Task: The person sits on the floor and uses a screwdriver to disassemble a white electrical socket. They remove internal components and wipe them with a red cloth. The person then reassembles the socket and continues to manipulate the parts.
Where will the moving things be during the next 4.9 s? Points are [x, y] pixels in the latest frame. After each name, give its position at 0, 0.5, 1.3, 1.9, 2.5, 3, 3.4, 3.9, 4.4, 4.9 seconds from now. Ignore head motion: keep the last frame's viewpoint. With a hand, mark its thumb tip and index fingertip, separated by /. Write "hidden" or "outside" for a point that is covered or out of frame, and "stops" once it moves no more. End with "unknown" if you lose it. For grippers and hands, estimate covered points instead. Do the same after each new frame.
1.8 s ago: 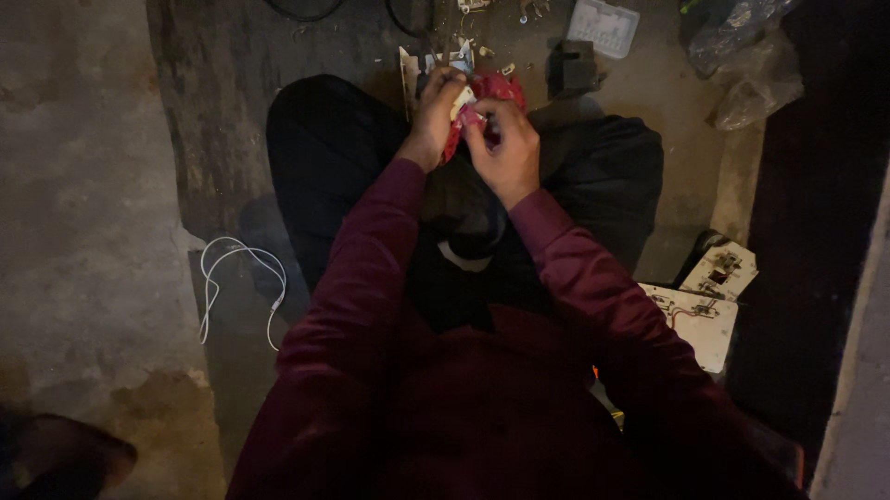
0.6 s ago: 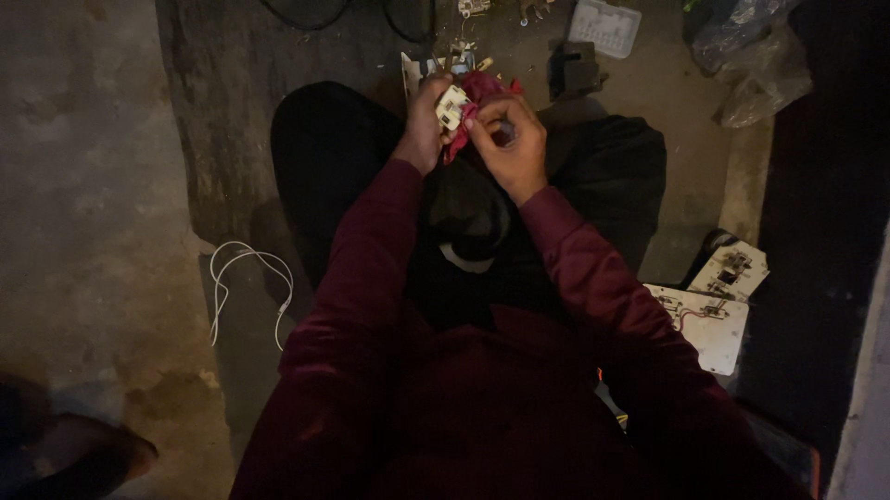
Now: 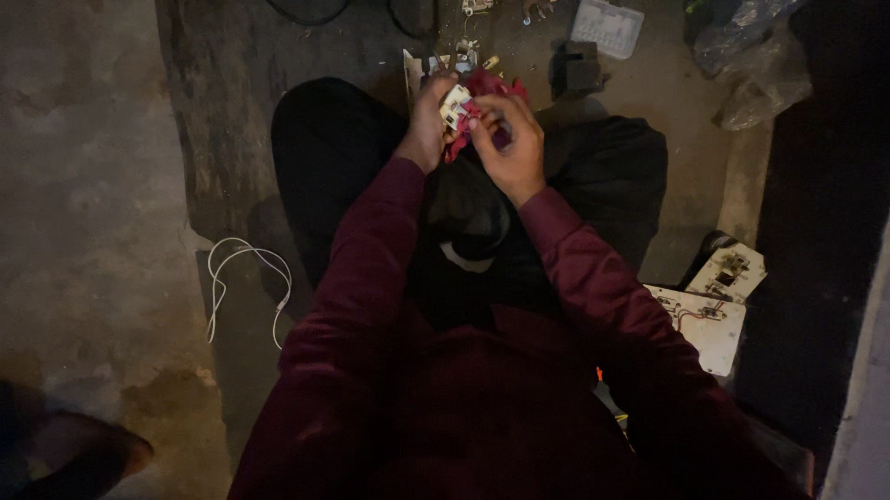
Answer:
red cloth: [485, 97] [495, 93] [531, 80] stops
small cream socket part: hidden [521, 100] [511, 86] [480, 107] [480, 107] [478, 108] [477, 109] hidden hidden hidden
right hand: [475, 121]/[477, 103] [522, 95]/[528, 75] [516, 92]/[512, 81] [485, 113]/[488, 103] [486, 112]/[488, 102] [486, 112]/[491, 103] [484, 114]/[488, 107] [482, 115]/[483, 108] [482, 115]/[482, 108] [494, 98]/[493, 92]

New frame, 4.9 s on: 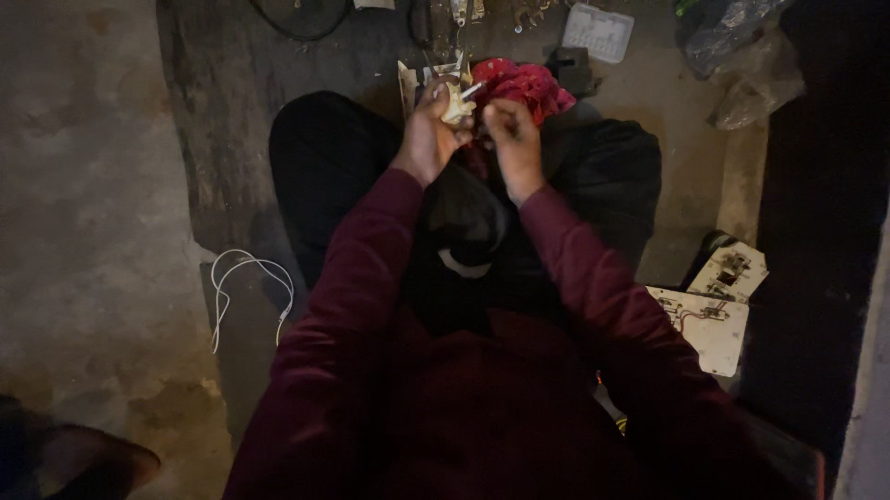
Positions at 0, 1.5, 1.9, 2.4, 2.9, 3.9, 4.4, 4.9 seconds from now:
white electrical socket: [456, 104] [492, 117] [485, 121] [481, 128] [486, 130] [486, 126] [481, 118] [482, 117]
left hand: [443, 86]/[457, 77] [483, 120]/[474, 93] [474, 105]/[478, 86] [476, 96]/[481, 82] [481, 108]/[482, 97] [481, 120]/[478, 106] [469, 112]/[474, 102] [472, 112]/[477, 102]
right hand: [488, 106]/[488, 100] [514, 101]/[495, 101] [504, 108]/[493, 105] [493, 117]/[486, 113] [497, 114]/[488, 112] [500, 107]/[486, 113] [479, 131]/[484, 102] [481, 132]/[486, 101]

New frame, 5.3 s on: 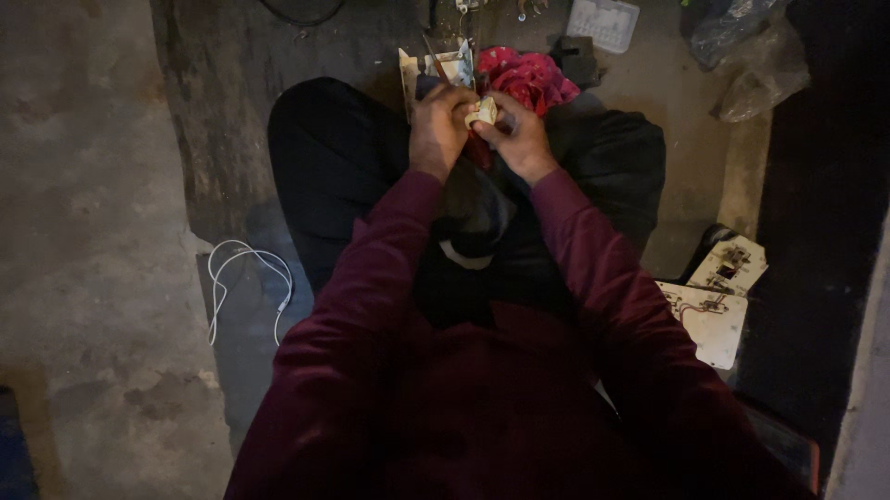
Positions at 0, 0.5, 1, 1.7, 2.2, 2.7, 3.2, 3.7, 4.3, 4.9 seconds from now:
left hand: [470, 106]/[475, 96] [471, 105]/[477, 97] [476, 108]/[479, 93] [486, 129]/[486, 92] [476, 126]/[484, 95] [483, 130]/[488, 96] [489, 130]/[489, 92] [487, 117]/[484, 92] stops
right hand: [477, 127]/[486, 94] [480, 126]/[487, 94] [484, 123]/[489, 96] [504, 96]/[490, 96] [500, 104]/[491, 83] [508, 105]/[493, 95] [513, 98]/[494, 96] [511, 106]/[495, 87] [499, 108]/[491, 86] [493, 111]/[490, 91]

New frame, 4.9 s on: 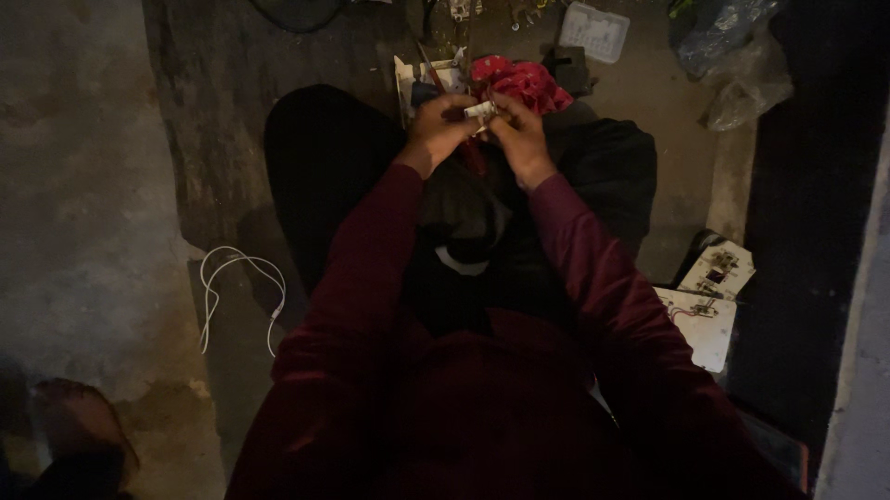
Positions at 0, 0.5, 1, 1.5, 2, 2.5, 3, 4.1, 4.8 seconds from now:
right hand: [488, 117]/[484, 98] [494, 116]/[488, 94] [506, 109]/[490, 94] [504, 107]/[489, 95] [498, 110]/[485, 99] [504, 111]/[488, 95] [498, 111]/[490, 91] [494, 112]/[485, 93] [489, 114]/[485, 94]

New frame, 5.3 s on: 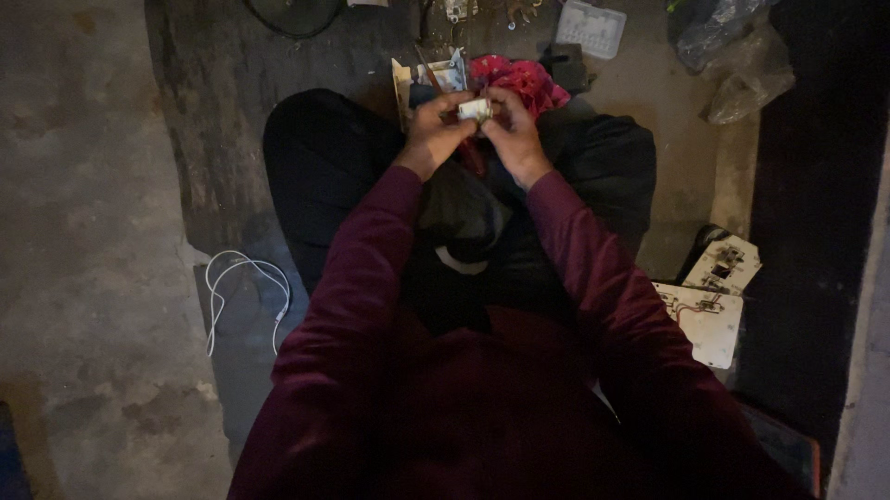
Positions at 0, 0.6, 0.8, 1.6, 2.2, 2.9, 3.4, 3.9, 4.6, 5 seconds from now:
right hand: [485, 123]/[485, 94] [492, 106]/[482, 91] [489, 108]/[481, 92] [483, 114]/[479, 100] [479, 111]/[485, 102] [477, 121]/[474, 100] [485, 116]/[477, 101] [485, 120]/[483, 97] stops

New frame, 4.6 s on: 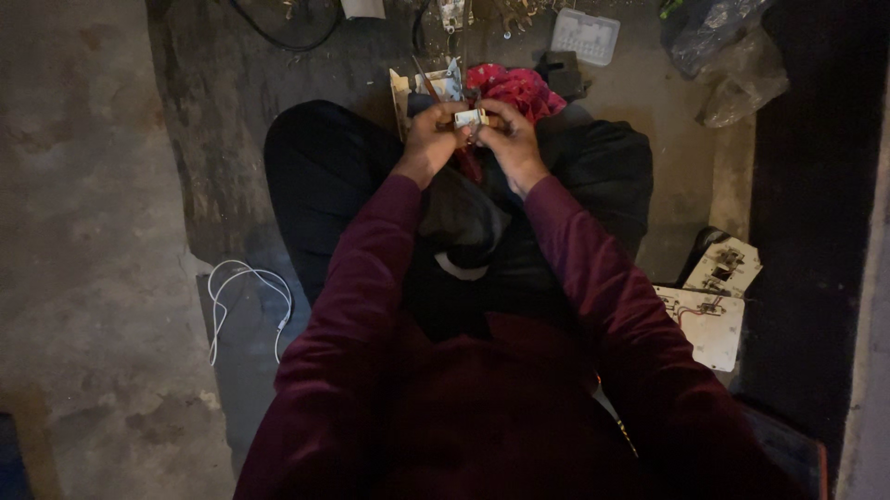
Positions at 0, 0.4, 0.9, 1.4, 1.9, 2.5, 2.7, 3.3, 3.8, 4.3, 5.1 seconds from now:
left hand: [467, 130]/[468, 109] [470, 123]/[467, 104] [468, 120]/[464, 107] [466, 121]/[462, 108] [457, 118]/[457, 107] [457, 117]/[458, 106] [460, 118]/[461, 106] [469, 129]/[465, 97] [475, 135]/[471, 97] [482, 132]/[474, 106] [475, 125]/[471, 86]
right hand: [480, 130]/[479, 105] [477, 128]/[480, 100] [484, 126]/[479, 98] [471, 131]/[477, 96] [466, 133]/[475, 96] [467, 133]/[474, 98] [467, 133]/[478, 97] [486, 119]/[483, 101] [496, 111]/[483, 111] [504, 95]/[480, 112] [501, 101]/[478, 115]

